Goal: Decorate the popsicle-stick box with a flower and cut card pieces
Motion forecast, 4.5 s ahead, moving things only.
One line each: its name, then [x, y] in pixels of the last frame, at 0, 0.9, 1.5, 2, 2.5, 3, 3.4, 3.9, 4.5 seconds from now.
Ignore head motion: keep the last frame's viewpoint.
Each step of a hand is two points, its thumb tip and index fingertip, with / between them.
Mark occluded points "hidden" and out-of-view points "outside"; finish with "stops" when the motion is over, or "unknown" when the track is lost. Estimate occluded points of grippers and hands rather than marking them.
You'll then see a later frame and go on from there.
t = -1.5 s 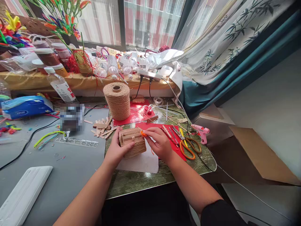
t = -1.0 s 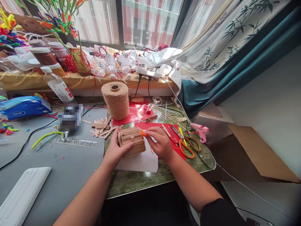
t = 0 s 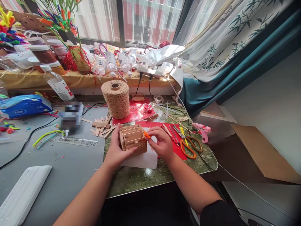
popsicle-stick and twine box: [133, 139] [139, 142] [141, 141] [137, 137] [134, 138] [134, 137] [134, 136] stops
small orange flower: [147, 135] [156, 126] [157, 126] [144, 144] [138, 140] [137, 138] [138, 138] [140, 137] [135, 148]
left hand: [136, 148]/[120, 125] [139, 154]/[130, 127] [137, 148]/[130, 129] [136, 155]/[125, 126] [135, 150]/[125, 127] [136, 149]/[125, 127] [136, 149]/[125, 127] [135, 147]/[124, 126] [135, 151]/[125, 131]
right hand: [148, 138]/[147, 135] [156, 129]/[157, 126] [157, 128]/[158, 125] [146, 150]/[145, 146] [142, 144]/[139, 140] [141, 141]/[137, 139] [143, 140]/[138, 139] [143, 141]/[141, 138] [140, 149]/[136, 149]

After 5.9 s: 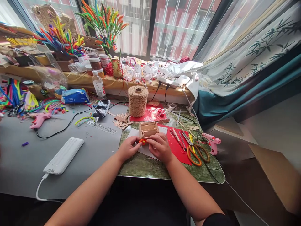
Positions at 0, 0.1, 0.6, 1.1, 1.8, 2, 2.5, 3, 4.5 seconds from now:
left hand: [142, 143]/[142, 144] [143, 143]/[142, 144] [144, 143]/[142, 145] [142, 141]/[141, 133] [143, 142]/[142, 141] [143, 141]/[142, 141] [142, 141]/[142, 142] [142, 142]/[143, 142] [147, 143]/[144, 122]
right hand: [150, 144]/[146, 141] [151, 143]/[147, 140] [147, 142]/[146, 141] [151, 142]/[149, 135] [149, 140]/[146, 136] [148, 141]/[147, 136] [147, 141]/[146, 136] [147, 141]/[146, 136] [149, 139]/[160, 124]

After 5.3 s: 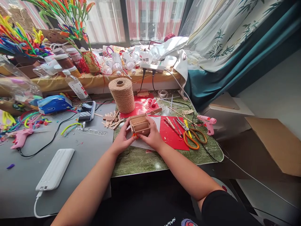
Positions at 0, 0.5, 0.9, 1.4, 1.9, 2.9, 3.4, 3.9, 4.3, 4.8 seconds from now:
left hand: [137, 137]/[131, 118] [137, 137]/[130, 118] [134, 138]/[129, 119] [134, 135]/[131, 119] [136, 137]/[131, 130] [136, 136]/[133, 121] stops

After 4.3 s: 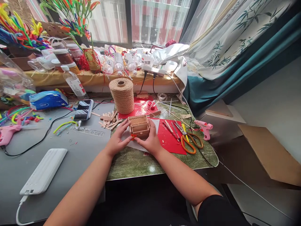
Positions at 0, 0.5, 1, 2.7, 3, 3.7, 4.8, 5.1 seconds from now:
popsicle-stick and twine box: [139, 127] [138, 126] [139, 128] [138, 128] [135, 128] [135, 127] [133, 131] [133, 131]
small orange flower: [133, 136] [133, 135] [131, 137] [129, 135] [123, 130] [124, 131] stops
left hand: [132, 137]/[131, 122] [133, 137]/[131, 123] [133, 141]/[131, 123] [135, 141]/[127, 120] [129, 139]/[127, 122] [129, 138]/[130, 127] [154, 183]/[159, 161] [154, 173]/[153, 142]
right hand: [136, 138]/[150, 119] [134, 137]/[147, 119] [135, 138]/[145, 121] [149, 129]/[147, 120] [143, 139]/[146, 120] [141, 139]/[147, 120] unknown

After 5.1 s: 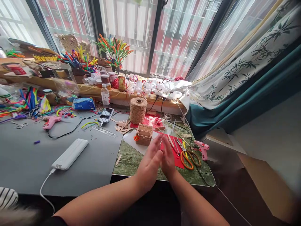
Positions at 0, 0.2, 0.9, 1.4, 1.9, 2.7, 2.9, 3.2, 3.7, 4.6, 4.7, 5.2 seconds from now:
small orange flower: [136, 137] [136, 137] [136, 137] [136, 137] [136, 137] [136, 137] [137, 132] [137, 129] [136, 132] [135, 137] stops
left hand: [160, 156]/[161, 138] [159, 170]/[168, 153] [142, 127]/[144, 123] [144, 126]/[147, 126] [136, 131]/[135, 126] [143, 141]/[136, 123] [143, 141]/[137, 125] [142, 137]/[137, 126] unknown
right hand: [164, 154]/[159, 140] [171, 145]/[156, 139] [151, 131]/[154, 125] [152, 131]/[155, 125] [163, 132]/[157, 134] [162, 132]/[160, 130] [156, 133]/[156, 130] [153, 135]/[157, 128] [159, 133]/[158, 131] [162, 121]/[163, 119] [158, 120]/[158, 115] [156, 121]/[154, 119]

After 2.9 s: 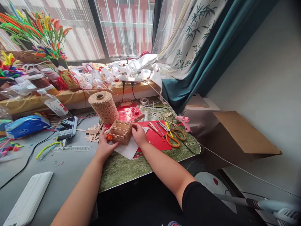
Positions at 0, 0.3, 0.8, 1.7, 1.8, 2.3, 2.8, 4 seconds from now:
right hand: [132, 128]/[132, 124] [128, 132]/[131, 123] [135, 128]/[134, 125] [135, 112]/[135, 109] [131, 112]/[130, 107] [131, 113]/[128, 112] [137, 110]/[137, 110] [127, 147]/[122, 141]

